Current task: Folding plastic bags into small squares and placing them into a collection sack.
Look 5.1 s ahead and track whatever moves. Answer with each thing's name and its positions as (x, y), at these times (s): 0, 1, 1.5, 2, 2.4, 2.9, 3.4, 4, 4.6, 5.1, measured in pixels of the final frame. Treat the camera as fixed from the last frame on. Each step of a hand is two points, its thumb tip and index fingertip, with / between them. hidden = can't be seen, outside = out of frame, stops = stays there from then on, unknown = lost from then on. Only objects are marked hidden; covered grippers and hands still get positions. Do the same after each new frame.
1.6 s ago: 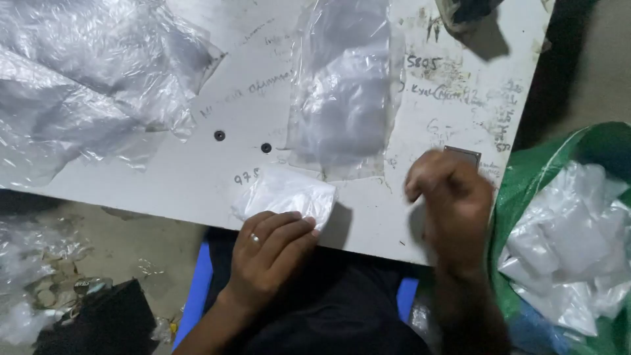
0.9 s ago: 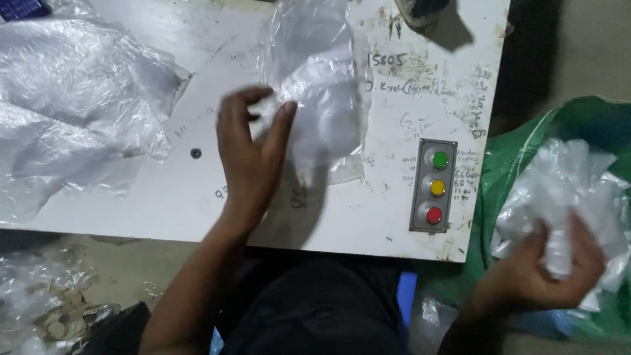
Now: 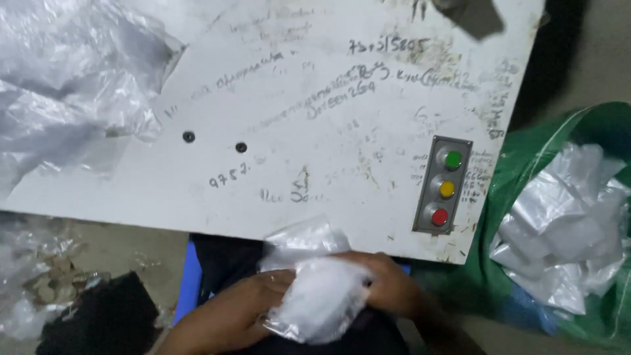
stack of translucent plastic bags: (315, 286) (300, 225) (365, 228) (412, 226) (247, 230) (315, 219) (338, 229) (330, 165) (390, 168) (368, 146)
clear plastic wrapper bag: hidden hidden (97, 101) (218, 171) (192, 230) (197, 212) (167, 191) (314, 156) (328, 117) (343, 141)
left hand: (300, 314)/(311, 307) (289, 253)/(280, 227) (116, 107)/(88, 109) (203, 205)/(200, 188) (163, 252)/(151, 237) (145, 245)/(156, 235) (204, 193)/(187, 200) (325, 130)/(325, 142) (371, 143)/(362, 139) (395, 183)/(389, 171)
right hand: (344, 290)/(329, 262) (311, 253)/(316, 237) (346, 235)/(356, 206) (375, 238)/(371, 198) (254, 237)/(246, 213) (305, 227)/(316, 206) (325, 238)/(327, 192) (340, 194)/(329, 154) (356, 156)/(362, 132) (355, 189)/(345, 154)

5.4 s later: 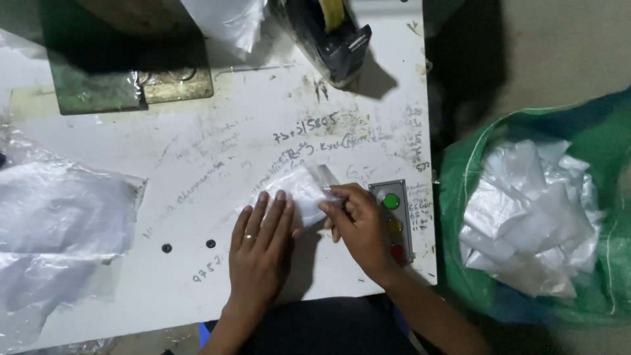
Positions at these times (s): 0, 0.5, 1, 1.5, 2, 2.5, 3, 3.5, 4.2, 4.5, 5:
stack of translucent plastic bags: (298, 195) (275, 226) (291, 273) (286, 282) (277, 276) (281, 277) (283, 275) (229, 235) (245, 231) (285, 249) (290, 242)
clear plastic wrapper bag: (301, 190) (275, 216) (290, 267) (286, 278) (276, 272) (281, 273) (282, 271) (232, 231) (245, 229) (285, 245) (290, 239)
left hand: (293, 226)/(286, 201) (267, 206)/(264, 183) (277, 252)/(274, 245) (277, 263)/(276, 264) (262, 263)/(259, 255) (265, 257)/(261, 256) (270, 260)/(262, 258) (229, 252)/(221, 266) (282, 248)/(279, 252) (270, 250)/(260, 258) (273, 235)/(263, 221)
right hand: (324, 206)/(323, 193) (277, 240)/(278, 203) (300, 263)/(295, 240) (296, 280)/(300, 244) (283, 266)/(275, 242) (281, 252)/(287, 244) (286, 250)/(282, 224) (335, 22)/(346, 39) (289, 226)/(303, 243) (288, 238)/(306, 248) (294, 231)/(302, 203)

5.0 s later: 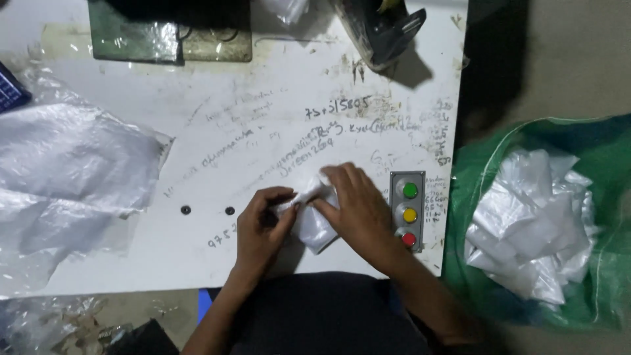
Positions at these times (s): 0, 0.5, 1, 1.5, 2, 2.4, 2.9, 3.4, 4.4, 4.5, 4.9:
stack of translucent plastic bags: hidden hidden hidden hidden hidden hidden outside outside (342, 207) (315, 248) (299, 274)
stack of translucent plastic bags: hidden hidden hidden hidden hidden hidden outside outside (269, 156) (263, 144) (263, 144)
left hand: (296, 203)/(287, 189) (302, 207)/(299, 192) (300, 206)/(299, 195) (303, 212)/(303, 203) (287, 211)/(277, 195) (292, 200)/(281, 185) outside outside (248, 156)/(183, 127) (281, 219)/(222, 185) (285, 271)/(271, 304)
right hand: (316, 202)/(327, 176) (508, 191)/(531, 173) (539, 200)/(567, 191) (517, 164)/(528, 154) (309, 204)/(307, 192) (302, 192)/(297, 186) (326, 22)/(334, 22) outside (398, 256)/(408, 237) (382, 293)/(378, 278) (327, 256)/(316, 250)

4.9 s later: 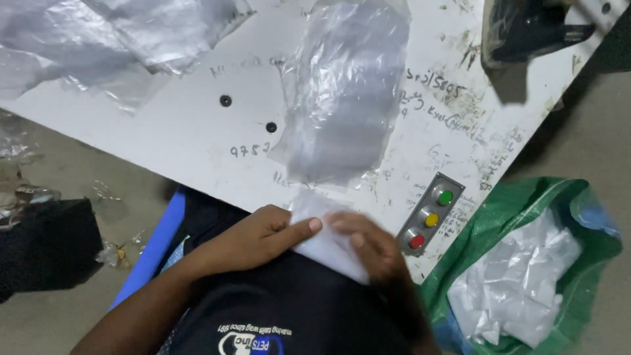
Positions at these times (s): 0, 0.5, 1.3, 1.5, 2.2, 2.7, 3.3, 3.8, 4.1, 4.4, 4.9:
stack of translucent plastic bags: (327, 235) (356, 208) (401, 151) (394, 159) (391, 176) (389, 176) (354, 171) (337, 171) (279, 149) (271, 135) (249, 149)
clear plastic wrapper bag: hidden hidden hidden outside (196, 42) (190, 53) (325, 132) (302, 134) (262, 131) (268, 129) (252, 138)
left hand: (313, 225)/(280, 251) (334, 194)/(324, 166) (204, 31)/(186, 30) (172, 11)/(167, 17) (217, 70)/(217, 68) (202, 71)/(203, 89) (310, 117)/(310, 149) (330, 159)/(326, 157) (292, 162)/(287, 157) (274, 154)/(263, 145) (248, 132)/(241, 105)
right hand: (358, 230)/(346, 218) (369, 213)/(370, 200) (385, 171)/(401, 145) (376, 177)/(392, 151) (375, 187)/(394, 162) (373, 187)/(389, 168) (349, 181)/(363, 162) (326, 189)/(330, 161) (288, 190)/(286, 166) (325, 128)/(310, 118) (270, 136)/(270, 121)

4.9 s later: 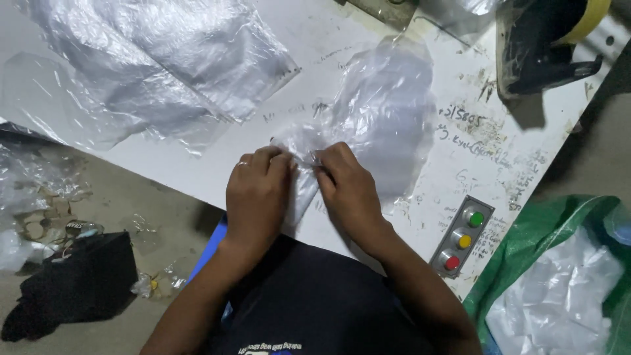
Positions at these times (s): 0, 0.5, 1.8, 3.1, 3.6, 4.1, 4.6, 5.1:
stack of translucent plastic bags: (300, 182) (305, 206) (297, 187) (343, 227) (487, 174) stops
stack of translucent plastic bags: (383, 120) (383, 120) (383, 120) (383, 120) (383, 120) (385, 127) (365, 241) (361, 237)
clear plastic wrapper bag: (300, 173) (305, 200) (297, 187) (343, 223) (488, 172) stops
left hand: (297, 167)/(292, 145) (303, 189)/(297, 184) (305, 203)/(297, 200) (342, 227)/(339, 205) (344, 155)/(326, 142) (383, 131)/(361, 122) (346, 265)/(335, 275) (348, 254)/(343, 219)
right hand: (315, 170)/(315, 157) (311, 207)/(314, 164) (601, 40)/(596, 55) (359, 226)/(361, 216) (455, 192)/(487, 177) (382, 204)/(441, 155) (398, 247)/(392, 225) (407, 268)/(364, 228)

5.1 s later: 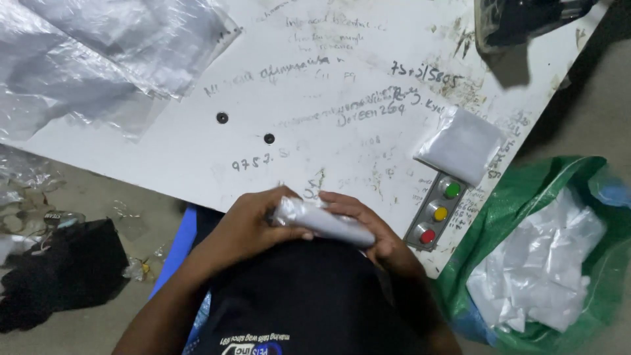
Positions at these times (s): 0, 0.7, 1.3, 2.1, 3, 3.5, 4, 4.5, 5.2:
stack of translucent plastic bags: (323, 222) (352, 184) (380, 185) (359, 190) (358, 171) (370, 148) (349, 152) (333, 204) (319, 198)
clear plastic wrapper bag: hidden hidden (189, 21) (261, 105) (310, 123) (366, 142) (342, 139) (326, 199) (314, 195)
left hand: (308, 240)/(303, 204) (321, 165)/(316, 152) (216, 44)/(186, 38) (297, 143)/(280, 136) (337, 151)/(332, 150) (350, 166)/(354, 150) (331, 138)/(339, 109) (321, 184)/(319, 175) (308, 175)/(303, 165)
right hand: (367, 254)/(328, 212) (349, 193)/(352, 163) (369, 187)/(390, 158) (343, 196)/(356, 176) (352, 190)/(351, 167) (402, 164)/(397, 148) (340, 169)/(358, 132) (334, 202)/(349, 156) (325, 189)/(327, 174)

